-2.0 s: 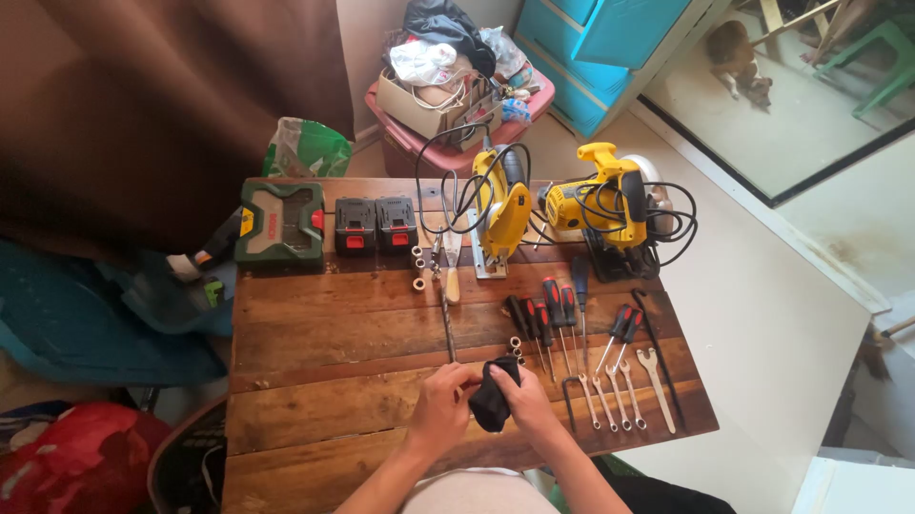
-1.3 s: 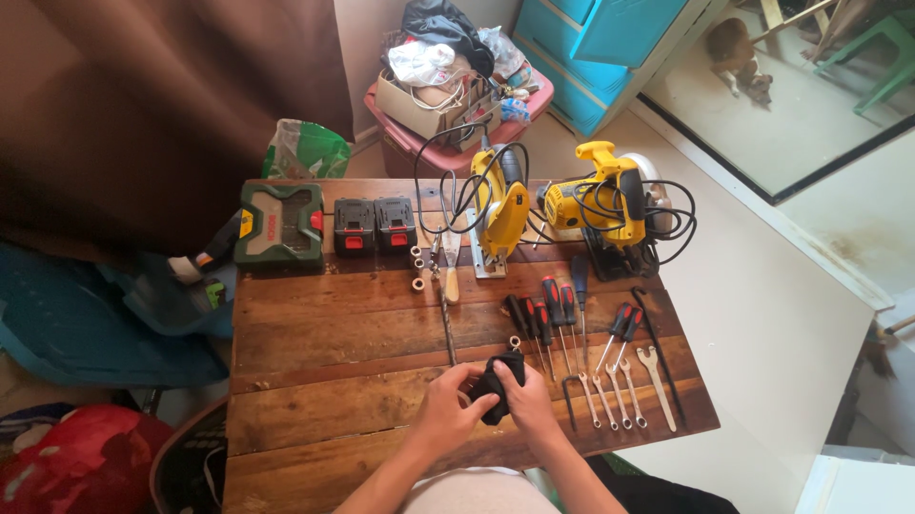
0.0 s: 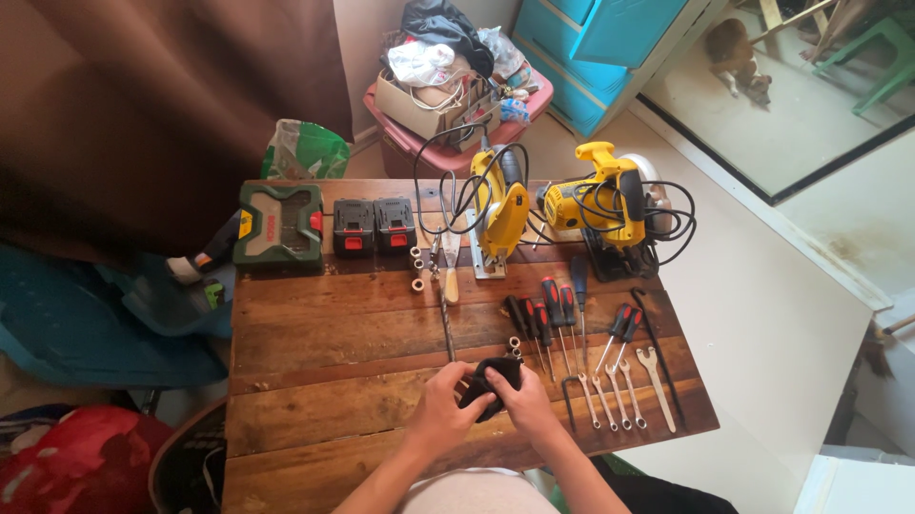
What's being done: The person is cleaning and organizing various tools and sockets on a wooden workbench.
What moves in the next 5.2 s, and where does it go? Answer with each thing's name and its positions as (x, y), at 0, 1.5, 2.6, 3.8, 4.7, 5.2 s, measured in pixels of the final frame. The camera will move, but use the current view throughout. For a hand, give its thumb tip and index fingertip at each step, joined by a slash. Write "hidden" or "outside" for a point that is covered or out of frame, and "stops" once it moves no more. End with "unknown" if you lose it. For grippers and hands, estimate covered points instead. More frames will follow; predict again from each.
left hand: (491, 396)/(481, 378) (490, 396)/(481, 378) (467, 379)/(475, 373) (473, 394)/(482, 375) (479, 381)/(479, 379) (481, 382)/(482, 374)
right hand: (491, 373)/(489, 371) (493, 372)/(482, 374) (493, 376)/(489, 373) (487, 392)/(486, 381) (495, 382)/(491, 373) (493, 381)/(491, 373)

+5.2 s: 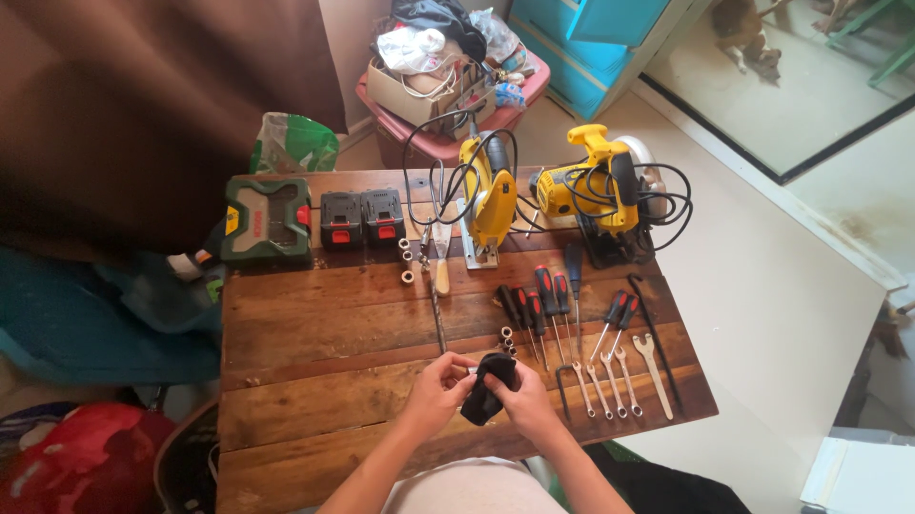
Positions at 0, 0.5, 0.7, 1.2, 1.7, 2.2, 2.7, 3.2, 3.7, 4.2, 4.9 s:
black cloth: (486, 388) (499, 388) (501, 393) (520, 394) (516, 396) (483, 405) (498, 391) (478, 391) (463, 394) (490, 393) (485, 401)
chrome socket: (470, 371) (476, 361) (477, 334) (493, 315) (501, 319) stops
large chrome socket: (406, 277) (406, 277) (406, 277) (406, 277) (406, 277) (406, 277) (402, 273) (388, 328) (443, 364) (485, 377) (468, 388)
left hand: (474, 378)/(475, 370) (481, 366)/(475, 354) (485, 337)/(476, 324) (486, 315)/(499, 311) (483, 318)/(488, 294) (409, 305)/(399, 293) (410, 280)/(394, 274) (398, 332)/(381, 330) (452, 374)/(450, 358) (488, 388)/(491, 368) (479, 400)/(479, 376)
right hand: (487, 377)/(486, 369) (500, 377)/(497, 371) (498, 386)/(493, 381) (516, 387)/(511, 383) (511, 389)/(506, 385) (479, 395)/(475, 391) (495, 381)/(491, 379) (476, 383)/(472, 379) (472, 372)/(462, 373) (503, 373)/(486, 376) (483, 384)/(477, 374)

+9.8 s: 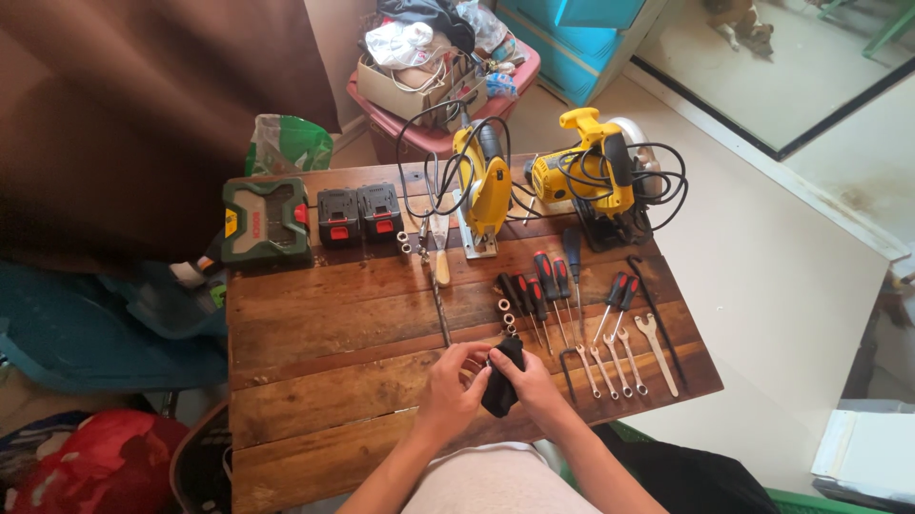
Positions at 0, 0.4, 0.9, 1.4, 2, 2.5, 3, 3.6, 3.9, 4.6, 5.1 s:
large chrome socket: (486, 363) (488, 363) (482, 360) (479, 359) (477, 364) (482, 365) (477, 361) (475, 361) (473, 362) (471, 361) (461, 337)
left hand: (487, 369)/(489, 348) (488, 365)/(491, 350) (484, 370)/(488, 349) (482, 367)/(478, 352) (484, 371)/(478, 355) (487, 374)/(486, 355) (478, 369)/(480, 353) (483, 369)/(474, 360) (481, 367)/(474, 361) (477, 368)/(469, 362) (470, 342)/(461, 335)

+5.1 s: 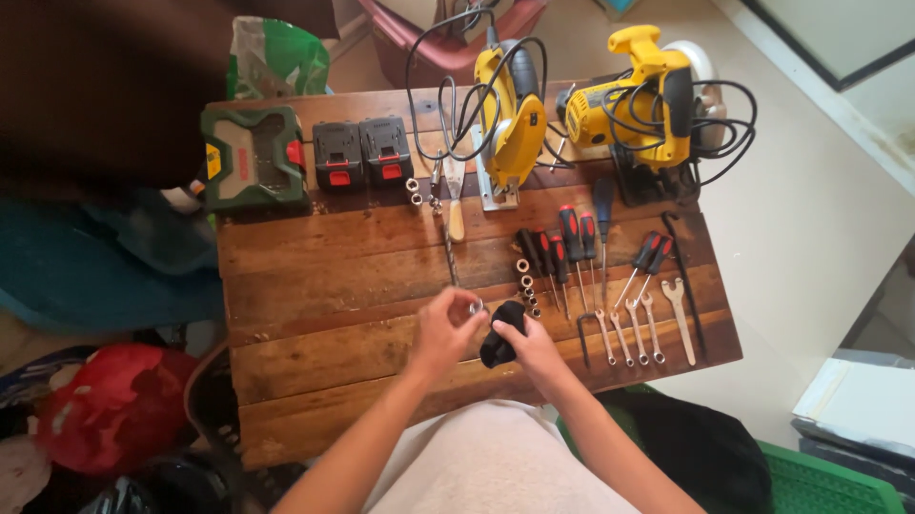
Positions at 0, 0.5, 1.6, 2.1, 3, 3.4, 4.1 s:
black cloth: (502, 334) (501, 335) (470, 322) (482, 323) (488, 339) (498, 357) (523, 356)
large chrome socket: (475, 307) (504, 251) (513, 254) stops
long chrome socket: (416, 200) (416, 200) (416, 200) (413, 203) (442, 314) (495, 362) (505, 336)
left hand: (485, 314)/(475, 305) (503, 261)/(507, 244) (423, 210)/(408, 199) (424, 204)/(409, 197) (429, 305)/(423, 301) (486, 345)/(483, 339) (508, 334)/(504, 326)
right hand: (499, 322)/(496, 324) (498, 322)/(494, 325) (463, 310)/(462, 316) (476, 310)/(474, 314) (490, 329)/(488, 324) (501, 339)/(495, 325) (509, 357)/(519, 337)

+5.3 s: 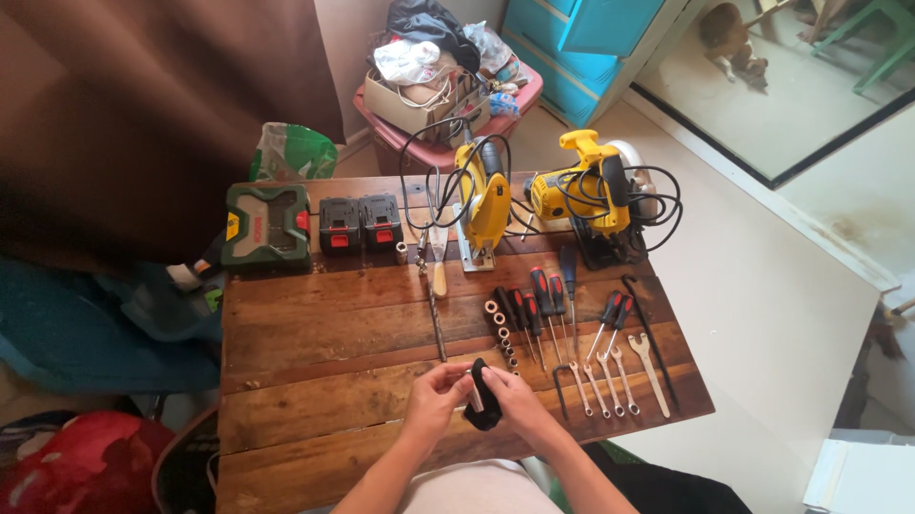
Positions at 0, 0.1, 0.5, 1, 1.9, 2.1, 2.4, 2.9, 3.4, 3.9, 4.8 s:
black cloth: (483, 395) (479, 397) (466, 399) (461, 394) (473, 400) (484, 396) (490, 395) (501, 396) (505, 392) (519, 368) (526, 382)
long chrome socket: (475, 395) (468, 392) (446, 378) (443, 372) (455, 386) (465, 387) (470, 389) (475, 381) (493, 376) (513, 370) (510, 363)
left hand: (471, 377)/(473, 367) (464, 374)/(467, 364) (440, 365)/(437, 365) (440, 367)/(441, 368) (452, 386)/(448, 384) (464, 392)/(461, 389) (469, 391)/(467, 388) (477, 383)/(473, 380) (488, 376)/(483, 364) (529, 381)/(517, 347) (510, 368)/(507, 346)
right hand: (484, 371)/(470, 380) (478, 376)/(466, 386) (460, 398)/(451, 382) (453, 385)/(455, 367) (464, 400)/(471, 376) (474, 382)/(484, 379) (484, 379)/(492, 362) (486, 405)/(486, 389) (501, 384)/(488, 383) (525, 345)/(509, 367) (517, 358)/(504, 376)

